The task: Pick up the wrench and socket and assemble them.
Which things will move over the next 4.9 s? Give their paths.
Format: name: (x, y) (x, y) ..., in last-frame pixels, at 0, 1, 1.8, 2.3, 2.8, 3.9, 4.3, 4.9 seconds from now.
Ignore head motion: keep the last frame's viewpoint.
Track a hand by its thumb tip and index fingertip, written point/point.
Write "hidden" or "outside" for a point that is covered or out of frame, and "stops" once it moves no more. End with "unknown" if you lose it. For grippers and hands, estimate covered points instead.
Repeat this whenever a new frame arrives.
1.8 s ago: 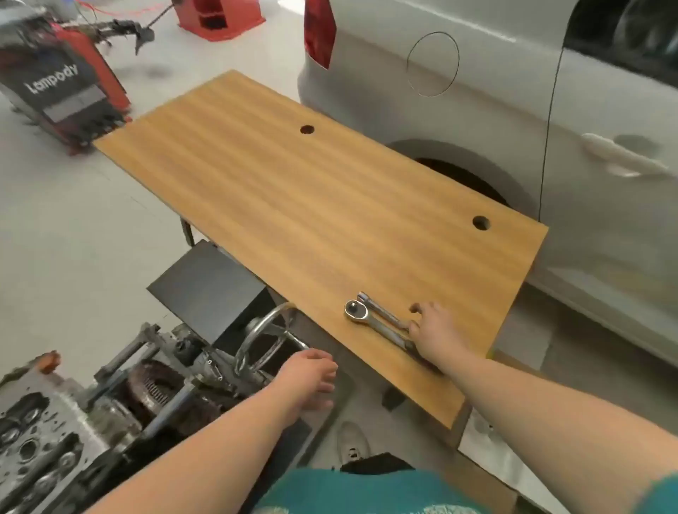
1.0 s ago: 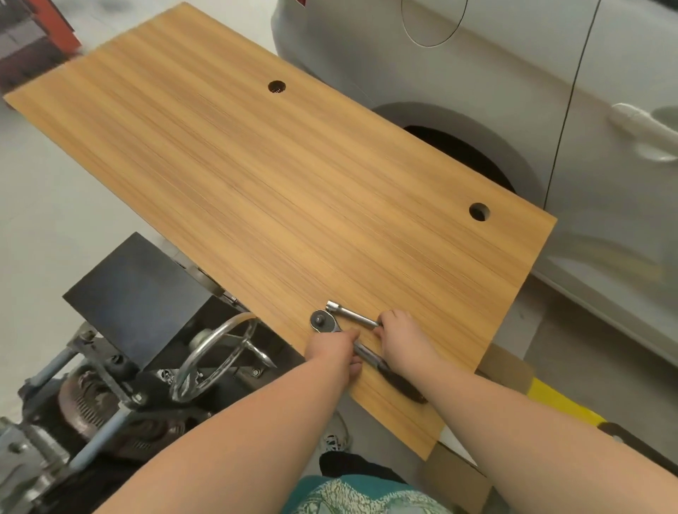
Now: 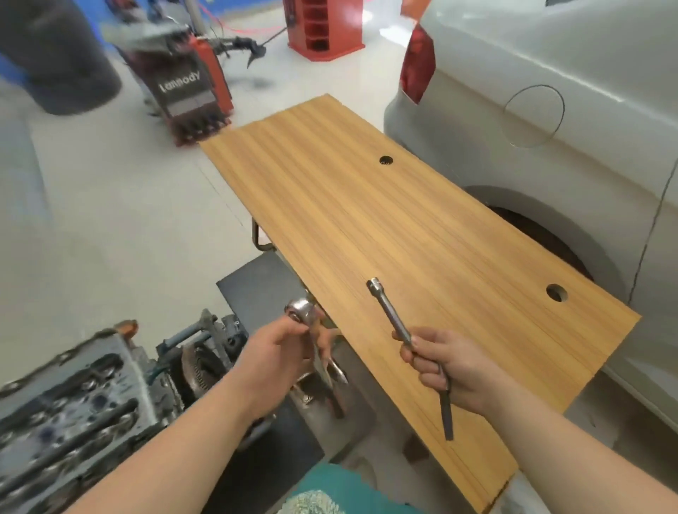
ratchet wrench with red and black handle: (319, 360) outside outside outside outside outside outside outside
chrome socket extension bar: (392, 314) outside outside outside outside outside outside outside
long dark bit socket: (446, 408) hidden hidden (48, 485) hidden hidden hidden hidden
left hand: (309, 326)/(322, 323) outside outside outside outside outside outside outside
right hand: (406, 343)/(392, 341) outside outside outside/(4, 486) outside outside outside outside

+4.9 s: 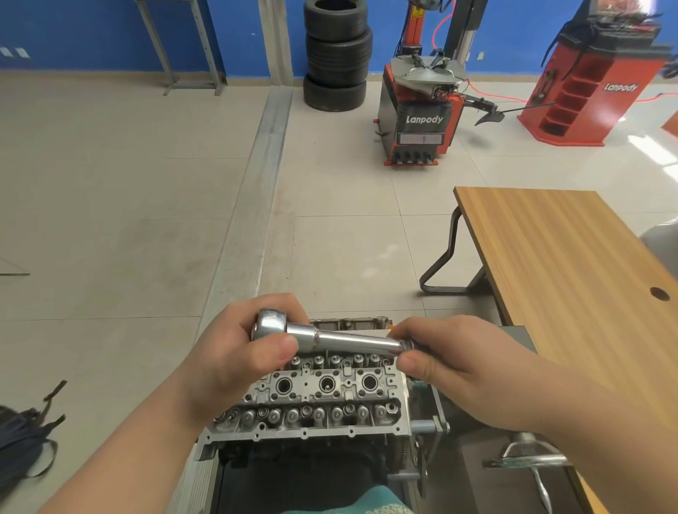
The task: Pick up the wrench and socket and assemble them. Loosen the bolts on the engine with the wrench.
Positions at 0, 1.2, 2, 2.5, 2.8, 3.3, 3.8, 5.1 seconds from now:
ratchet wrench with red and black handle: (260, 344) (282, 395) (300, 384) (292, 383) (283, 387) (287, 380) (295, 334) (419, 296)
chrome socket extension bar: (347, 341) (385, 329) (385, 301) (389, 308) (382, 327) (385, 313) (382, 310) hidden
left hand: (294, 345)/(302, 348) (323, 328)/(359, 309) (325, 302)/(347, 302) (323, 296)/(353, 284) (322, 305)/(351, 294) (322, 295)/(355, 286) (354, 275)/(378, 275) (394, 325)/(403, 325)
right hand: (401, 354)/(382, 345) (414, 332)/(438, 365) (409, 307)/(418, 299) (400, 323)/(399, 316) (393, 336)/(392, 355) (398, 321)/(403, 336) (380, 322)/(376, 337) (380, 303)/(397, 306)

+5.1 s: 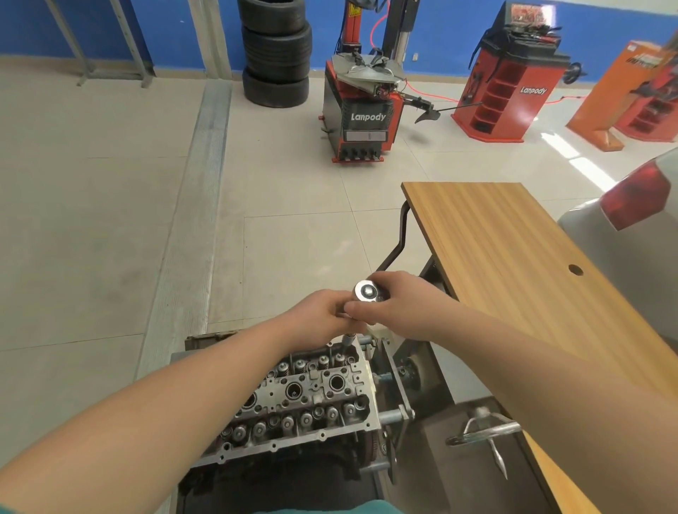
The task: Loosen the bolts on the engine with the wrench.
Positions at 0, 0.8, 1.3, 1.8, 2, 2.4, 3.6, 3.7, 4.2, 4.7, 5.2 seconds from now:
ratchet wrench with red and black handle: (381, 294) (440, 317) (448, 316) (384, 337) (384, 338) (380, 333) (383, 324) (384, 324) (450, 373) stops
left hand: (359, 324)/(367, 323) (371, 334)/(376, 329) (376, 331)/(380, 335) (364, 342)/(385, 350) (366, 344)/(390, 352) (361, 343)/(377, 351) (387, 320)/(393, 318) (386, 320)/(393, 312) (390, 320)/(382, 295) (417, 348)/(401, 335) (418, 351)/(393, 335)
right hand: (344, 304)/(360, 305) (356, 319)/(379, 316) (357, 321)/(384, 310) (364, 335)/(383, 331) (377, 340)/(386, 331) (363, 331)/(387, 328) (393, 333)/(389, 318) (394, 334)/(390, 318) (387, 338)/(387, 320) (426, 372)/(430, 382) (432, 386)/(434, 388)

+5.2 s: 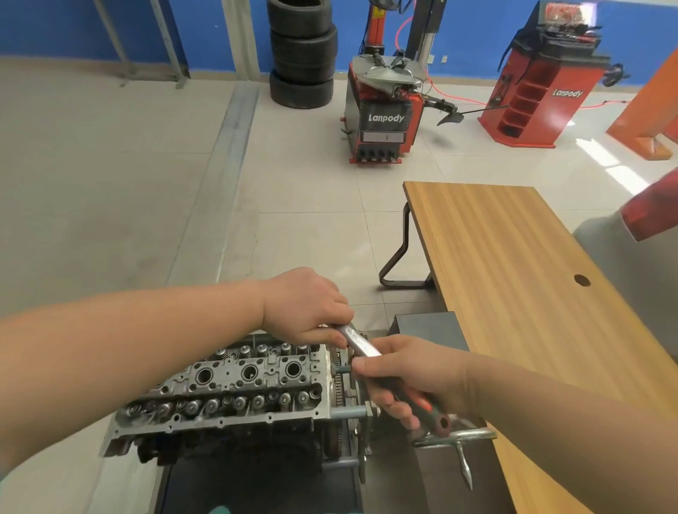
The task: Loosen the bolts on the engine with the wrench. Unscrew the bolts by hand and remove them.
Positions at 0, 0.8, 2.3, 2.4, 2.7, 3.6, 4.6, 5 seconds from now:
ratchet wrench with red and black handle: (379, 366) (404, 361) (162, 305) (153, 316) (174, 238) (261, 250) (408, 319) (466, 321)
left hand: (350, 338)/(334, 322) (366, 349)/(334, 328) unknown
right hand: (349, 371)/(357, 375) (386, 379)/(372, 374) (234, 322)/(229, 314) (237, 332)/(230, 323) (262, 266)/(277, 263) (331, 263)/(315, 233) (417, 311)/(410, 297) (471, 338)/(463, 330)

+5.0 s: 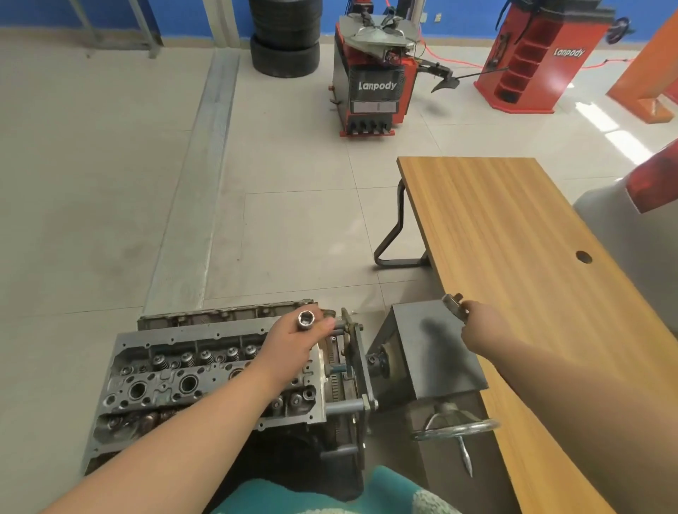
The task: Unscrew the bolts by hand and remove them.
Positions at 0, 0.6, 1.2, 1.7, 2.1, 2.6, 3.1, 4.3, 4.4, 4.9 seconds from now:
ratchet wrench with red and black handle: (471, 323) (518, 373) (463, 331) stops
left hand: (331, 318)/(316, 338) (334, 308)/(315, 333) (336, 308)/(318, 333) (303, 330)/(322, 320) (309, 326)/(312, 328) (309, 330)/(317, 328) (311, 331)/(313, 330) (306, 334)/(313, 333) (307, 335)/(310, 331) (311, 338)/(307, 345)
right hand: (472, 328)/(463, 319) (496, 349)/(494, 341) (471, 305)/(474, 296) (290, 312)/(310, 309) (303, 316)/(305, 309) (312, 317)/(300, 311) (313, 319)/(297, 311) (306, 319)/(300, 317) (283, 308)/(304, 305) (304, 328)/(292, 317)

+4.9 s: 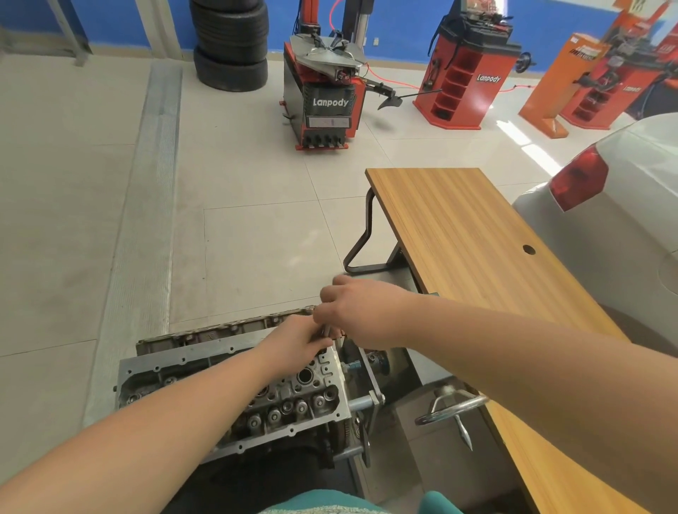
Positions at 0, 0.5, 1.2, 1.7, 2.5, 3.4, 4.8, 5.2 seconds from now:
left hand: (331, 339)/(331, 345) (328, 337)/(329, 339) (327, 337)/(339, 343) (329, 337)/(337, 334) (327, 339)/(328, 344) (330, 334)/(337, 332) (330, 334)/(333, 341) (326, 337)/(332, 339)
right hand: (337, 326)/(322, 317) (336, 316)/(330, 315) (345, 314)/(333, 312) (336, 317)/(332, 312) (326, 321)/(328, 311) (338, 321)/(327, 311) (318, 308)/(325, 297) (335, 322)/(324, 314)

